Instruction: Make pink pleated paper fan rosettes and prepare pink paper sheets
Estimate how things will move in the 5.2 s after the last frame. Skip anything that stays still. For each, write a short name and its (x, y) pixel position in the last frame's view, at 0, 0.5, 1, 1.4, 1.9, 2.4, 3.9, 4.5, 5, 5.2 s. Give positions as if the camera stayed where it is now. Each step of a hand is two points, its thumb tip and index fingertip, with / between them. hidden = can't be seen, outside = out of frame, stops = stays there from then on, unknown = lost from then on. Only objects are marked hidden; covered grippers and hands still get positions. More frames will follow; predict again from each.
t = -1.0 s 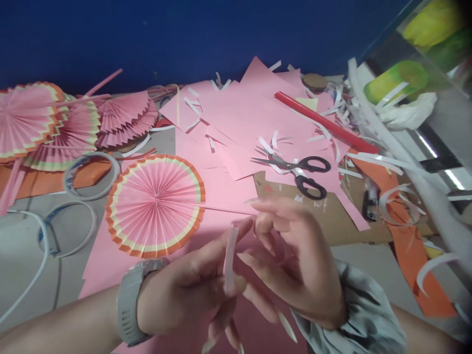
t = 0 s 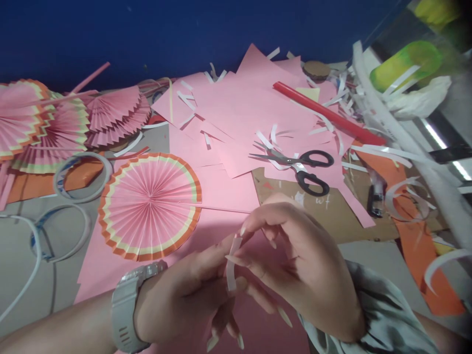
pink folded paper handle stick: (226, 285) (225, 283) (225, 278) (226, 277) (225, 276) (226, 278) (232, 254) (229, 253) stops
white tape backing strip: (231, 265) (231, 260) (230, 255) (231, 255) (230, 257) (231, 258) (245, 226) (242, 222) (242, 219) (240, 219)
left hand: (237, 282)/(264, 245) (237, 275)/(260, 249) (234, 268)/(255, 260) (234, 269)/(256, 261) (238, 272)/(257, 247) (237, 274)/(255, 238) (237, 256)/(250, 305) (240, 251)/(250, 291) unknown
right hand: (235, 250)/(246, 236) (235, 241)/(246, 234) (236, 239)/(243, 234) (238, 231)/(245, 234) (240, 229)/(245, 230) (241, 232)/(252, 236) (240, 215)/(255, 234) (231, 231)/(241, 243) (232, 229)/(240, 242) (228, 231)/(238, 240)

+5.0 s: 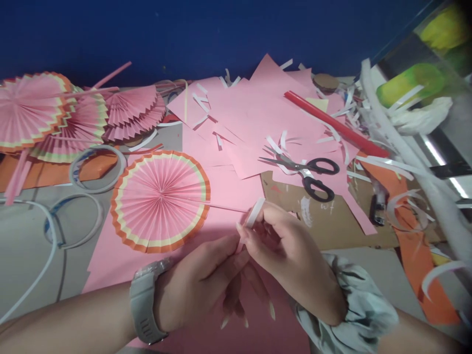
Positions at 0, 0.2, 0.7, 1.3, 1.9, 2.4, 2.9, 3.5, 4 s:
white tape backing strip: (252, 217) (250, 217) (251, 212) (235, 211) (234, 214) (235, 218) (234, 219) (234, 219) (240, 217)
right hand: (242, 226)/(250, 239) (239, 228)/(247, 238) (253, 230)/(267, 215) (247, 235)/(232, 225) (249, 237)/(236, 230) (250, 236)/(239, 236) (250, 238)/(235, 235) (250, 237)/(236, 233) (248, 241)/(240, 233)

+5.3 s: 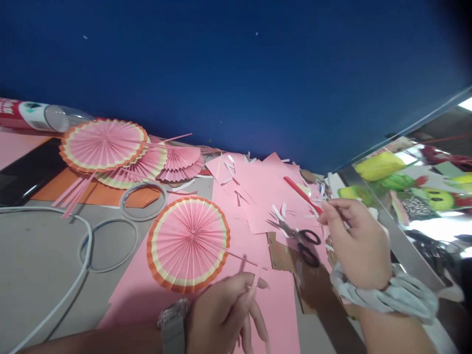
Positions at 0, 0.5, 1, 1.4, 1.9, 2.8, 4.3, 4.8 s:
pink folded paper handle stick: (252, 289) (254, 282) (259, 275) (258, 275) (258, 277) (250, 267) (270, 286) (265, 288)
left hand: (254, 286)/(264, 288) (258, 284)/(258, 295) (253, 282)/(255, 308) (253, 281)/(256, 306) (253, 285)/(258, 305) (244, 276)/(248, 288) (256, 299)/(262, 312) (255, 292)/(255, 310)
right hand: (318, 214)/(317, 210) (273, 248)/(265, 261) (276, 251)/(269, 264) (264, 262)/(257, 266) (260, 274)/(254, 275) (254, 268)/(254, 274) (265, 296)/(267, 296) (264, 294)/(261, 289)

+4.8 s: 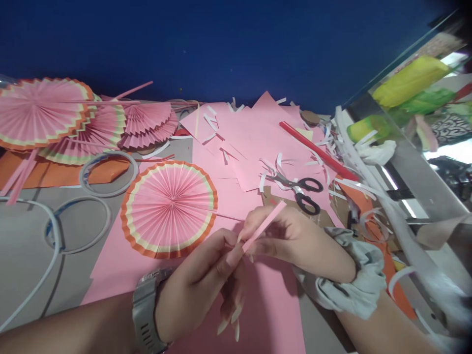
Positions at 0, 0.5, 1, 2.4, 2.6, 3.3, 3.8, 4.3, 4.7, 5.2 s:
pink folded paper handle stick: (249, 242) (254, 245) (256, 247) (261, 250) (266, 253) (265, 254) (261, 251) (254, 251) (253, 253) (258, 253)
left hand: (238, 248)/(239, 265) (240, 250)/(241, 269) (243, 252)/(244, 271) (246, 257)/(244, 276) (250, 261)/(247, 280) (250, 261)/(247, 282) (249, 259)/(246, 279) (247, 252)/(247, 279) (246, 251)/(244, 277) (247, 253)/(244, 282)
right hand: (247, 249)/(244, 244) (262, 243)/(262, 233) (254, 261)/(251, 252) (263, 255)/(258, 248) (270, 258)/(266, 250) (274, 252)/(271, 246) (276, 244)/(271, 238) (281, 274)/(251, 225) (270, 250)/(262, 247) (272, 245)/(267, 249)

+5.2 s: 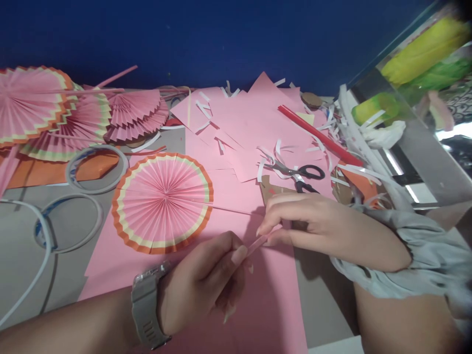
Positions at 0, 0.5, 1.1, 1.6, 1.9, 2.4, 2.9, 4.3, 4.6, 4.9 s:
pink folded paper handle stick: (254, 246) (256, 248) (256, 248) (256, 243) (253, 242) (253, 234) (261, 247) (262, 245) (248, 230) (224, 219)
left hand: (242, 246)/(240, 275) (243, 249)/(242, 278) (243, 250)/(243, 278) (243, 242)/(241, 274) (243, 246)/(251, 267) (240, 244)/(244, 272) (248, 256)/(247, 287) (245, 255)/(241, 290) (237, 247)/(244, 268) (225, 239)/(235, 246)
right hand: (269, 237)/(263, 241) (275, 239)/(268, 240) (278, 235)/(273, 236) (285, 228)/(281, 228) (281, 211)/(285, 215) (290, 182)/(261, 183) (266, 248)/(266, 244) (341, 152)/(337, 177) (263, 218)/(256, 225) (242, 225)/(238, 219)

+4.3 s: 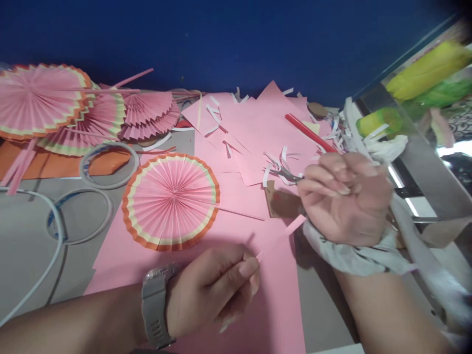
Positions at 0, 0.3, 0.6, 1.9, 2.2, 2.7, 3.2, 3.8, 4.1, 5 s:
pink folded paper handle stick: (269, 248) (256, 233) (234, 220) (225, 217) (207, 232) (212, 214) (199, 213) (193, 218) (190, 219) (236, 195)
pink pleated rosette with orange and yellow rim: (173, 199) (173, 199) (173, 199) (170, 218) (176, 220) stops
left hand: (253, 256)/(248, 290) (245, 248)/(252, 268) (234, 239)/(244, 246) (189, 256)/(189, 216) (186, 256)/(195, 225) (177, 256)/(196, 230) (180, 257)/(199, 228) (181, 260)/(197, 234) (182, 261)/(199, 236) (188, 260)/(202, 226)
right hand: (351, 163)/(345, 186) (274, 220)/(265, 227) (251, 227)/(248, 221) (232, 227)/(230, 247) (218, 236)/(208, 244) (225, 226)/(222, 238) (221, 228)/(210, 227) (215, 228)/(213, 231) (215, 227)/(213, 233) (257, 205)/(256, 210)

